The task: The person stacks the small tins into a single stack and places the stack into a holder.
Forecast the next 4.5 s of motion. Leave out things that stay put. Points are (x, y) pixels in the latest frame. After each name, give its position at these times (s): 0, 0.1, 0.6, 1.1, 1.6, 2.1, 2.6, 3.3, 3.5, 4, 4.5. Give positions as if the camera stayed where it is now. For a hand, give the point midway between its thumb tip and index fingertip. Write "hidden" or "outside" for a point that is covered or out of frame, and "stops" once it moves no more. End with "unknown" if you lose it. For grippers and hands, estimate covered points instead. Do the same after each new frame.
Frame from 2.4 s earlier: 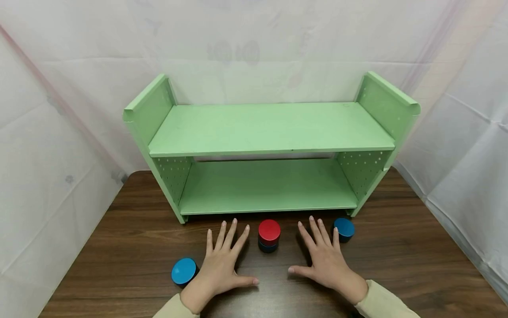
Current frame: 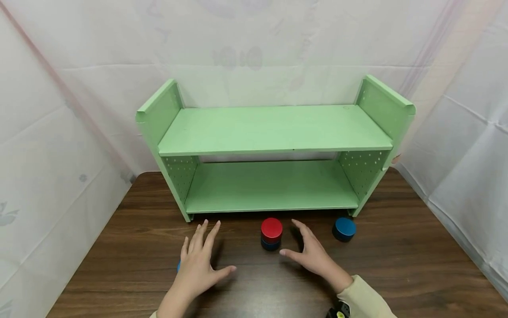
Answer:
left hand: (220, 245) (218, 245) (207, 248) (198, 254) (194, 260) (191, 265) (187, 269) stops
right hand: (281, 235) (280, 235) (277, 236) (272, 235) (269, 236) stops

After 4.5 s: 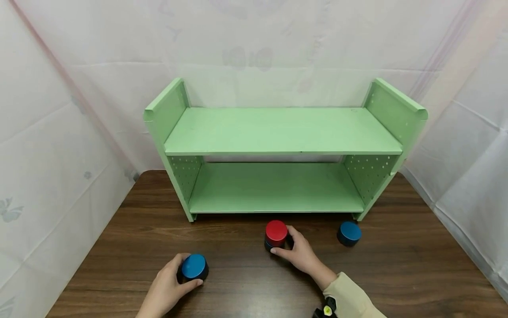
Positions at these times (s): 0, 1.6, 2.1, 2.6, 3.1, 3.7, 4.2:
small round blue tin: (195, 269) (215, 258) (223, 251) (234, 241) (245, 232) (253, 223) (262, 220)
left hand: (190, 271) (210, 260) (219, 253) (230, 244) (239, 233) (247, 225) (256, 223)

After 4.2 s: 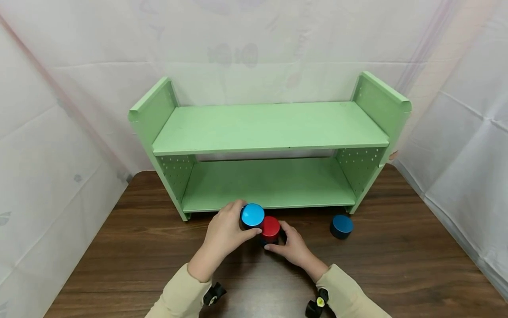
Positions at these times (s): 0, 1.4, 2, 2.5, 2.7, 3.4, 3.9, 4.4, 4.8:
small round blue tin: (253, 217) (268, 222) stops
left hand: (248, 220) (263, 223) (263, 224) (264, 224) (263, 223) (254, 226) (251, 231) (252, 235) (254, 237)

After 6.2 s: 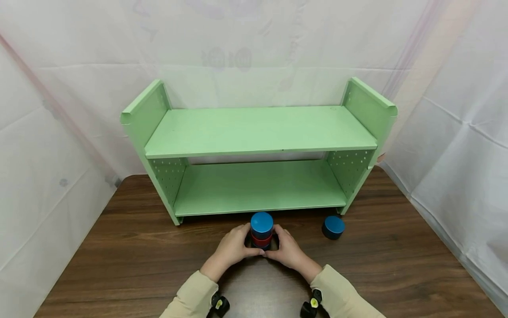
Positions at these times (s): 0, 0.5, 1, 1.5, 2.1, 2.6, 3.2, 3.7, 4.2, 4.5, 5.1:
right hand: (258, 242) (260, 241) (268, 237) (280, 230) (294, 224) (306, 222) (318, 221) (324, 222) (328, 223) (328, 225) (328, 228)

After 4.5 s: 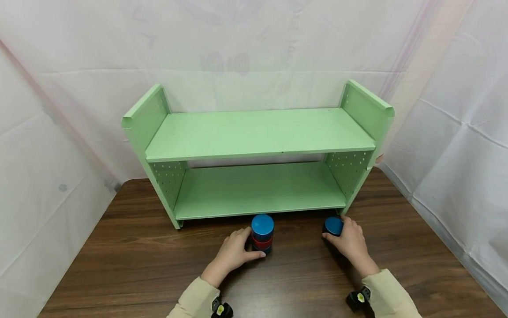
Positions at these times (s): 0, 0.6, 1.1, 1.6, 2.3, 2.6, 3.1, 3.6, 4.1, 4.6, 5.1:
small round blue tin: (333, 228) (333, 227) (333, 228) (332, 227) (329, 227) (326, 226) (324, 224) (320, 222) (314, 217) (307, 214) (301, 210)
right hand: (329, 227) (329, 230) (328, 230) (327, 229) (323, 229) (322, 228) (318, 225) (314, 221) (308, 218) (301, 215) (294, 211)

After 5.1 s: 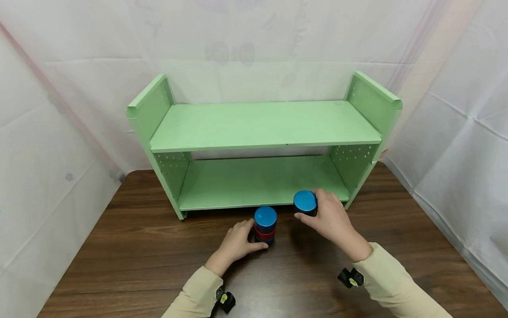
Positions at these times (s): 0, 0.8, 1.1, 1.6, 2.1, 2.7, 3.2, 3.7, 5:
small round blue tin: (306, 203) (287, 201) (278, 202) (272, 205) (267, 209) stops
right hand: (298, 205) (278, 203) (270, 204) (263, 207) (259, 210) (258, 211) (257, 210) (258, 211) (264, 211)

